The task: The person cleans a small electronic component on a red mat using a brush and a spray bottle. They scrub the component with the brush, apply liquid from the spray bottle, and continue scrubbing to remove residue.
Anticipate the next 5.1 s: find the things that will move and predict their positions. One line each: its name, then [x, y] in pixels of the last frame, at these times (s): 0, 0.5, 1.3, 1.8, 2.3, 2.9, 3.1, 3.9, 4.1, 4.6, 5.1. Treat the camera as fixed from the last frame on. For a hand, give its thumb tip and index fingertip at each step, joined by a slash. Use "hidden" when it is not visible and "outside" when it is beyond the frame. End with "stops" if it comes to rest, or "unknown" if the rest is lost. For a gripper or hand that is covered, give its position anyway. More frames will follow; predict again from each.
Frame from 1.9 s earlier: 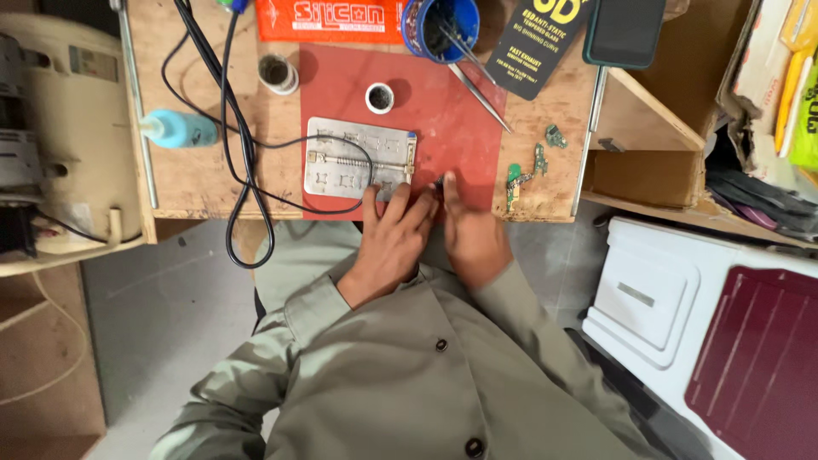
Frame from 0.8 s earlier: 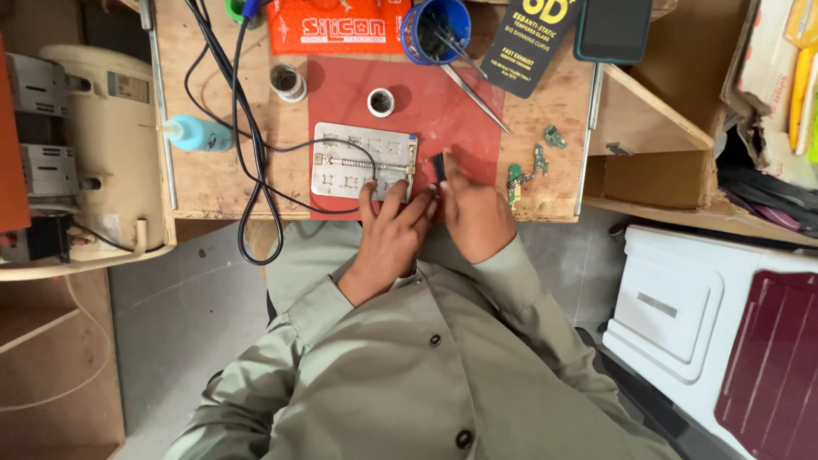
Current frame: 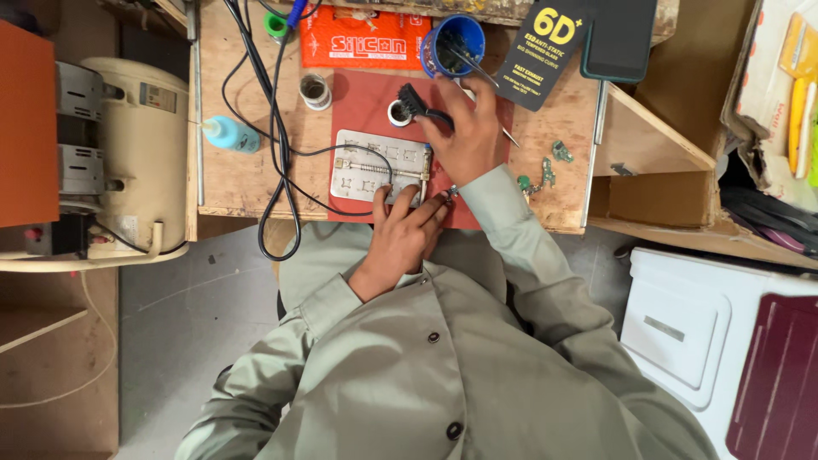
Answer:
black cleaning brush: [427, 110] [423, 86] [575, 187] [550, 217] [531, 263] [453, 200] [459, 202] [459, 195] [475, 183] [471, 178] [513, 163]
blue cup with tools: [452, 49] [454, 47] [623, 170] [588, 199] [579, 203] stops
small circuit board: [450, 193] [454, 190] [451, 192] [452, 189] [450, 190] [456, 186] [450, 192] [448, 195] [449, 192] [440, 197] [442, 209]
left hand: [435, 224]/[446, 202] [436, 224]/[446, 200] [438, 224]/[446, 202] [435, 229]/[445, 201] [434, 225]/[444, 201] [440, 229]/[444, 206] [438, 228]/[445, 203] [437, 228]/[444, 204] [433, 225]/[441, 203] [434, 227]/[442, 205] [432, 226]/[435, 220]
right hand: [421, 118]/[440, 76] [451, 111]/[420, 53] [595, 219]/[585, 157] [567, 245]/[556, 195] [532, 272]/[551, 229] [457, 212]/[461, 193] [459, 209]/[464, 194] [459, 200]/[465, 188] [481, 197]/[484, 201] [465, 199]/[464, 194] [507, 164]/[514, 144]

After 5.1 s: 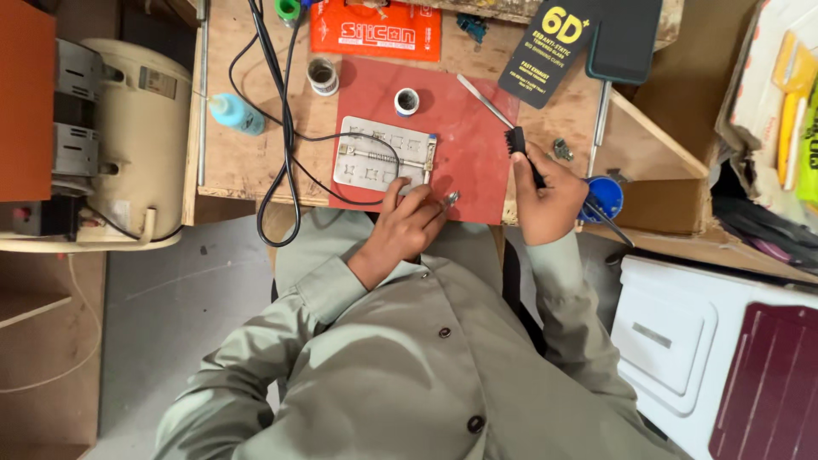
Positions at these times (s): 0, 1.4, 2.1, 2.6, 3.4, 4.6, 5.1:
black cleaning brush: [524, 156] [464, 178] [482, 199] [467, 197] [479, 195] [478, 195] [471, 177]
small circuit board: [451, 199] [454, 181] stops
left hand: [440, 216]/[444, 210] [437, 230]/[446, 201] [434, 229]/[453, 191] stops
right hand: [518, 157]/[526, 137] [469, 185]/[467, 167] [480, 203]/[482, 184] [474, 208]/[466, 192] [483, 203]/[478, 185] [484, 200]/[474, 186] [474, 185]/[472, 166]

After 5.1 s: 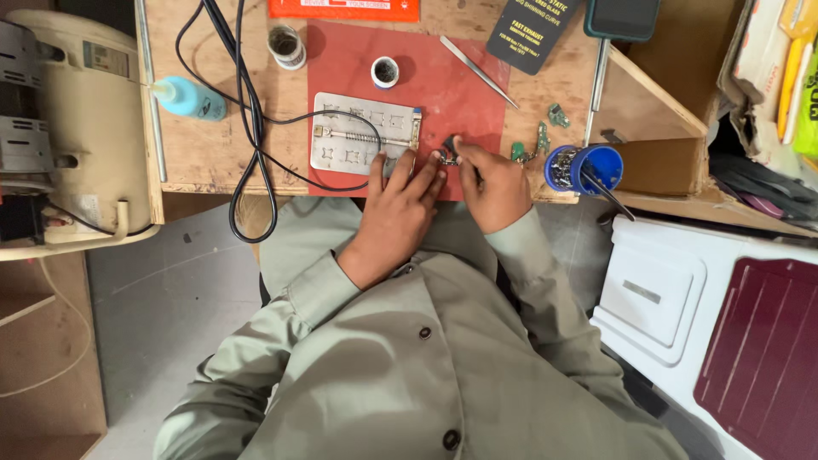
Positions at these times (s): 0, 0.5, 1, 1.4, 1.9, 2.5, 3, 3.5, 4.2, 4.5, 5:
black cleaning brush: [459, 153] [480, 160] [465, 156] [510, 151] [467, 164] [478, 161] [479, 158] [481, 149] [475, 115] [477, 135] [477, 135]
clear spray bottle: hidden hidden hidden hidden hidden hidden hidden [39, 309] [39, 309] [39, 309] [181, 265]
small circuit board: [447, 158] [452, 161] [451, 155] [455, 160] [445, 152] [448, 155] [447, 155] [445, 151] [451, 148] [436, 147] [407, 189]
left hand: [431, 212]/[440, 170] [433, 214]/[442, 173] [436, 213]/[447, 170] [438, 213]/[450, 171] [431, 209]/[442, 166] [428, 204]/[440, 167] [426, 205]/[441, 166] [425, 203]/[439, 162] [432, 200]/[443, 166] [442, 208]/[440, 159] [96, 285]/[18, 179]
right hand: [463, 163]/[459, 142] [478, 163]/[478, 145] [467, 156]/[462, 141] [497, 158]/[503, 127] [469, 164]/[468, 147] [479, 161]/[474, 133] [479, 161]/[477, 133] [483, 155]/[482, 128] [478, 154]/[467, 116] [258, 308]/[225, 207] [224, 296]/[121, 143]

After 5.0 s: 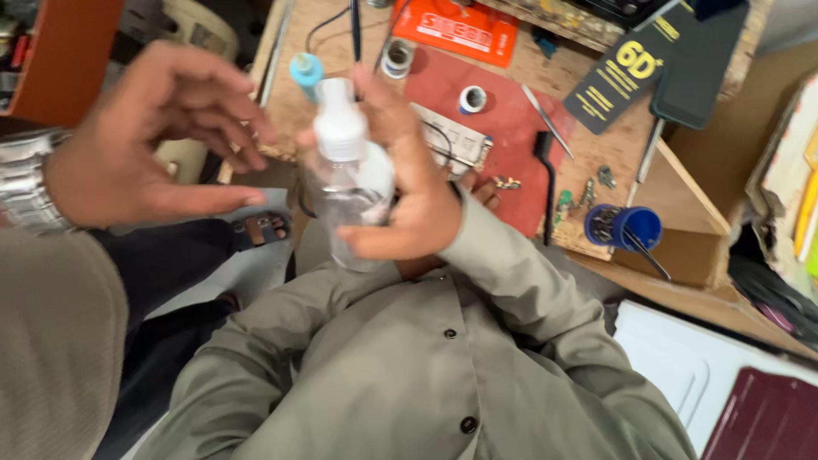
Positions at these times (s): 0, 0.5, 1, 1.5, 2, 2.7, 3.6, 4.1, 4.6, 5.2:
black cleaning brush: [548, 175] [548, 175] [548, 175] [548, 175] [548, 175] [548, 175] [548, 175] [567, 180] [534, 207] [523, 196]
clear spray bottle: [351, 185] [549, 273] [534, 285] [535, 283] [533, 287] [586, 215] [549, 107] stops
left hand: [237, 200]/[240, 98] [483, 224]/[506, 198] [478, 220]/[497, 194] [476, 220]/[497, 193] [475, 220]/[495, 193] [475, 221]/[498, 194] [476, 217]/[498, 191] [472, 221]/[502, 188] stops
right hand: [342, 232]/[366, 84] [573, 257]/[626, 203] [508, 264]/[548, 212] [510, 262]/[551, 220] [506, 267]/[540, 225] [558, 199]/[651, 177] [554, 161]/[575, 152] [560, 191]/[572, 186] [532, 217]/[533, 207] [517, 204]/[517, 197]

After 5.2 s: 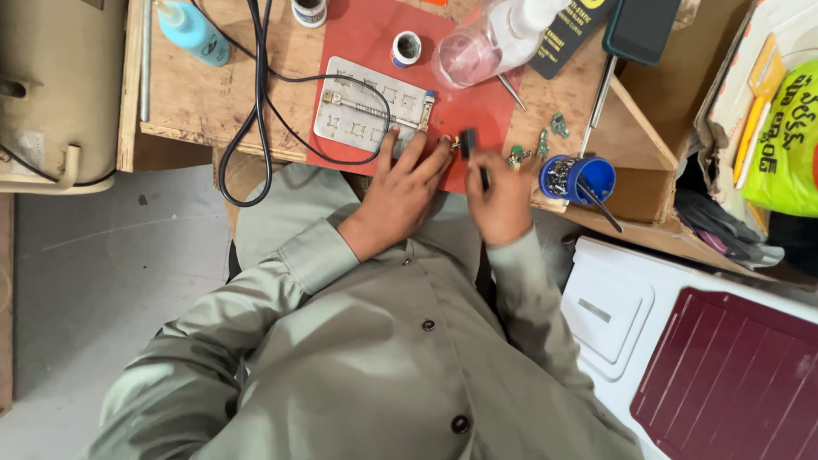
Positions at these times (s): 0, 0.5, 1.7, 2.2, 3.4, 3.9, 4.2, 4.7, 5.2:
black cleaning brush: [476, 158] [479, 170] [471, 148] [473, 157] [470, 170] [481, 165] [515, 162] [512, 170] [507, 171]
small circuit board: [455, 142] [455, 149] [453, 148] [455, 150] [453, 155] [459, 153] [454, 178] [464, 173] [470, 162]
left hand: [426, 190]/[446, 147] [430, 196]/[452, 151] [423, 202]/[443, 158] [427, 199]/[445, 157] [425, 203]/[442, 162] [427, 203]/[448, 161] [432, 201]/[446, 180] [452, 183]/[454, 172] [450, 184]/[458, 161]
right hand: [471, 162]/[471, 153] [476, 181]/[475, 174] [468, 162]/[470, 156] [462, 163]/[463, 153] [465, 176]/[463, 169] [480, 171]/[482, 162] [511, 172]/[512, 168] [509, 178]/[511, 172] [507, 185]/[510, 165]

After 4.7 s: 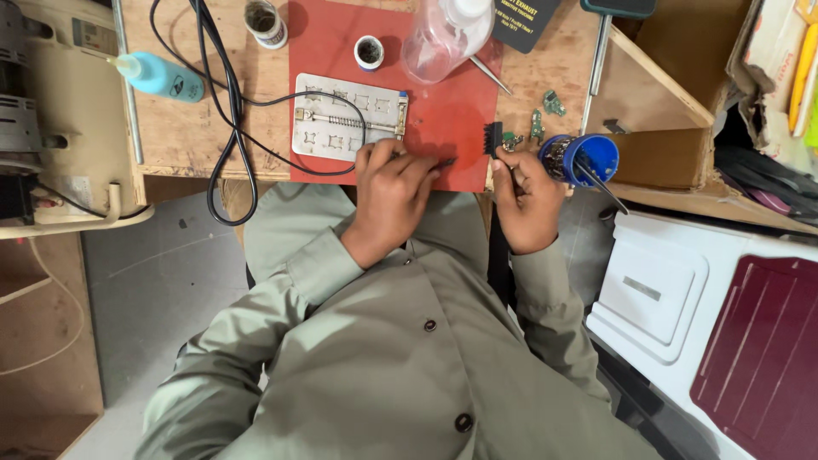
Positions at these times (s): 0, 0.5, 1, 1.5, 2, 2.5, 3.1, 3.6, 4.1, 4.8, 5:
black cleaning brush: [497, 152] [487, 155] [455, 146] [459, 171] [454, 152] [477, 140] [467, 123] [456, 104] stops
clear spray bottle: [446, 36] [446, 36] [446, 36] [446, 36] [446, 36] [446, 36] [431, 1] [487, 255] [494, 256] [498, 259] [501, 246]
small circuit board: [444, 162] [449, 150] [443, 151] [436, 151] [437, 151] [442, 161] [426, 144] stops
left hand: [434, 175]/[434, 163] [433, 176]/[437, 151] [431, 188]/[438, 154] [428, 186]/[431, 154] [425, 199]/[428, 173] [429, 193]/[435, 154] [382, 76]/[380, 61] [464, 159]/[475, 147] [470, 177]/[478, 168] [466, 170]/[475, 159] [456, 159]/[456, 171]
right hand: [497, 160]/[499, 154] [492, 169]/[491, 147] [462, 162]/[462, 147] [462, 174]/[457, 166] [459, 169]/[457, 153] [482, 152]/[479, 130] [388, 9]/outside [446, 245]/[456, 171] [456, 241]/[479, 181] [464, 246]/[480, 180] [470, 233]/[496, 164]

